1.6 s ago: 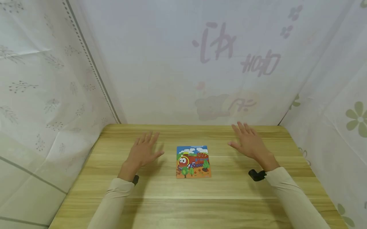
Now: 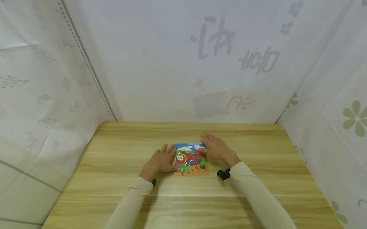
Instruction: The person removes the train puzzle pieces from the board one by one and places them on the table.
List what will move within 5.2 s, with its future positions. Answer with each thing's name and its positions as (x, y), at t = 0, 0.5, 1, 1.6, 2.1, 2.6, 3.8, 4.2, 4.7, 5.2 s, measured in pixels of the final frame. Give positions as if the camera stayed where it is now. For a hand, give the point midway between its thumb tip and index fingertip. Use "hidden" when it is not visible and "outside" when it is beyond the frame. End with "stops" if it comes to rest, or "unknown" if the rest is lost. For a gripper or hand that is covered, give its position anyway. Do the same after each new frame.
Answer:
puzzle corner piece with sky and train chimney: (181, 149) (181, 149) (181, 149) (182, 148) (182, 147) (182, 147) (206, 142) (214, 144) (218, 144) (218, 144)
right hand: (195, 143) (188, 147) (182, 147) (182, 147) (180, 147) (179, 146) (204, 140) (213, 141) (216, 141) (217, 142)

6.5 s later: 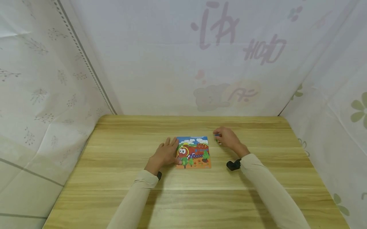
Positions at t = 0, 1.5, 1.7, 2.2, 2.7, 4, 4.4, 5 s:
puzzle edge piece with clouds and green hill: (192, 141) (192, 141) (192, 141) (193, 141) (193, 141) (212, 137) (221, 137) (229, 137)
right hand: (210, 136) (190, 142) (190, 142) (191, 142) (191, 141) (212, 137) (222, 137) (229, 137)

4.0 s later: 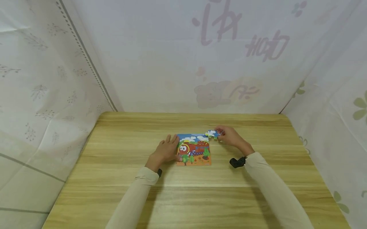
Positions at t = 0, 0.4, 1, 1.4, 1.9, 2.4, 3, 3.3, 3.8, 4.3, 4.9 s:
puzzle edge piece with clouds and green hill: (212, 134) (222, 134) (229, 134) stops
right hand: (212, 134) (222, 135) (230, 134) (233, 135) (233, 134) (232, 134) (232, 132) (225, 132) (214, 137) (203, 140) (199, 142)

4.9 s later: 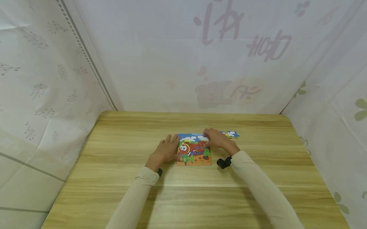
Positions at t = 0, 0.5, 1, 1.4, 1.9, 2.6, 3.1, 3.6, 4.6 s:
puzzle corner piece with cloud and red carriage: (203, 139) (203, 139) (203, 138) (211, 136) (222, 133) (233, 133) (240, 134) (244, 135) (244, 135)
right hand: (199, 142) (199, 141) (200, 138) (208, 136) (221, 133) (231, 132) (239, 133) (243, 135) (243, 136)

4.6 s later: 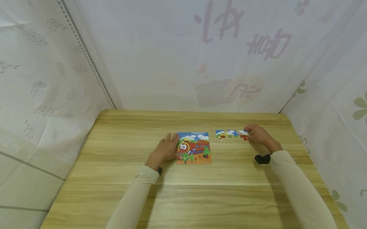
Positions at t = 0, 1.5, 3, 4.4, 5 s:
puzzle piece with train face: (183, 147) (183, 147) (183, 147) (190, 144) (204, 144)
right hand: (242, 134) (210, 137) (183, 148) (188, 143) (204, 143)

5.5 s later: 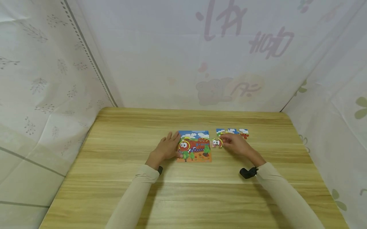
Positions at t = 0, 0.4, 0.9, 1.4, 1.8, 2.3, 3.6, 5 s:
right hand: (217, 142) (222, 143) (223, 142) (223, 142) (223, 142) (214, 141) (193, 147) (193, 145)

